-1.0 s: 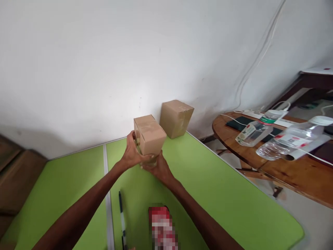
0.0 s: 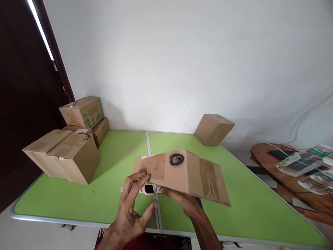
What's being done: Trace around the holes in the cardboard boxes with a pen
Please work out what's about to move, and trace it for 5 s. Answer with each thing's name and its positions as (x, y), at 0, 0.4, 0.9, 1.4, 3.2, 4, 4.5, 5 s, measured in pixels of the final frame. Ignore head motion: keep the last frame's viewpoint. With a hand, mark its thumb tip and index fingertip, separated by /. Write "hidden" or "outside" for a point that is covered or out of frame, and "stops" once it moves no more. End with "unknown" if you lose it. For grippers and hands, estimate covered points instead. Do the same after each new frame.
long cardboard box with round hole: (182, 176) (150, 170) (131, 180) (121, 176) (131, 194) (147, 204) (165, 208) (152, 209)
left hand: (151, 198)/(149, 176) (139, 179)/(127, 156) (101, 154)/(109, 152) (96, 158)/(106, 157) (109, 156)/(114, 161) unknown
right hand: (161, 188)/(162, 173) (159, 183)/(158, 164) (166, 174)/(154, 163) (150, 191)/(146, 172) (150, 197)/(143, 176) (157, 175)/(146, 181) unknown

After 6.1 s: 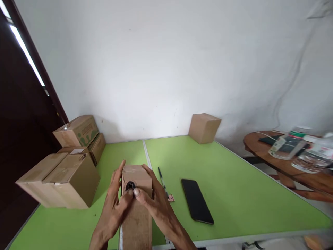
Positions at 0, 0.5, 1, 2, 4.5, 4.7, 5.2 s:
long cardboard box with round hole: (136, 208) (144, 212) (140, 211) (131, 213) (147, 213) (147, 213) (143, 214)
pen: (161, 178) (161, 178) (161, 178) hidden (196, 187) (189, 205) (182, 207)
left hand: (130, 184)/(123, 162) (139, 185)/(130, 161) (144, 194)/(132, 159) (140, 196)/(123, 160) (149, 202)/(129, 163) (148, 200)/(130, 163) (146, 199)/(129, 163)
right hand: (134, 186)/(141, 164) (145, 191)/(146, 167) (145, 187)/(147, 168) (142, 177)/(131, 177) (200, 186)/(186, 176) (167, 193)/(161, 181) (158, 197)/(152, 194)

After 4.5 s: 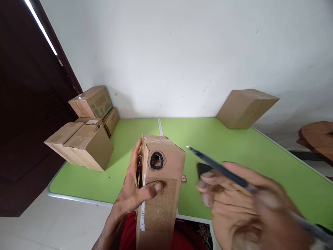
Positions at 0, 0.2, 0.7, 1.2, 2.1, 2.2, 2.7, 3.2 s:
long cardboard box with round hole: (160, 193) (160, 193) (155, 194) (153, 192) (155, 193) (156, 193) (140, 188) (144, 182)
pen: (250, 187) (228, 206) (217, 205) (213, 204) (226, 198) (222, 197) (185, 148) (172, 152)
left hand: (164, 184)/(142, 139) (163, 182)/(144, 139) (160, 181)/(142, 139) (158, 182)/(141, 139) (158, 182)/(144, 142) (158, 181)/(143, 142) (139, 168)/(126, 140) (143, 162)/(130, 139)
right hand: (254, 186)/(229, 168) (191, 181)/(185, 167) (177, 183)/(171, 179) (176, 182)/(168, 181) (182, 172)/(177, 164) (179, 172)/(173, 163) (186, 146)/(173, 141) (169, 156)/(168, 150)

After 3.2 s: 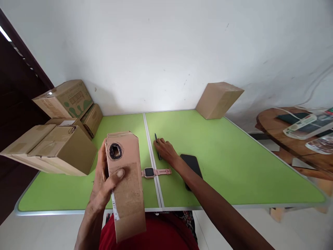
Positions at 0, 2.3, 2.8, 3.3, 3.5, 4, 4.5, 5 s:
long cardboard box with round hole: (126, 186) (129, 142) (128, 159) (127, 179) (127, 188) (138, 189) (136, 192) (140, 189)
smartphone: (192, 169) (140, 206) (144, 211) (177, 185) (192, 174) (197, 172) (197, 174) (178, 180)
left hand: (123, 166)/(111, 140) (129, 193)/(121, 148) unknown
right hand: (154, 150)/(153, 144) (163, 178)/(115, 195) (167, 187)/(127, 195) (196, 173)/(163, 172) (200, 166)/(186, 166) (202, 168)/(200, 172) (201, 170)/(202, 173) (142, 181)/(137, 160)

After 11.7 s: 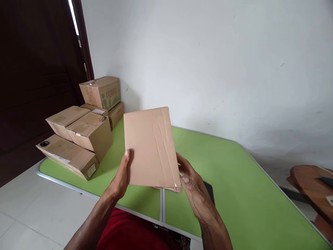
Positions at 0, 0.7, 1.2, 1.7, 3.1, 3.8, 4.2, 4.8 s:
wide cardboard box with torn corner: (151, 147) (153, 141) (157, 163) (184, 157) (192, 156) (158, 214) (163, 219) (164, 222)
left hand: (126, 150)/(133, 148) (134, 141)/(141, 145) (130, 142)/(144, 153) (114, 132)/(143, 132) (154, 166)/(142, 137) (143, 194)/(152, 162) (160, 173)/(159, 167) (172, 177)/(166, 172)
right hand: (181, 172)/(172, 153) (184, 155)/(173, 144) (174, 170)/(170, 155) (176, 175)/(197, 137) (206, 169)/(199, 150) (158, 177)/(154, 158) unknown

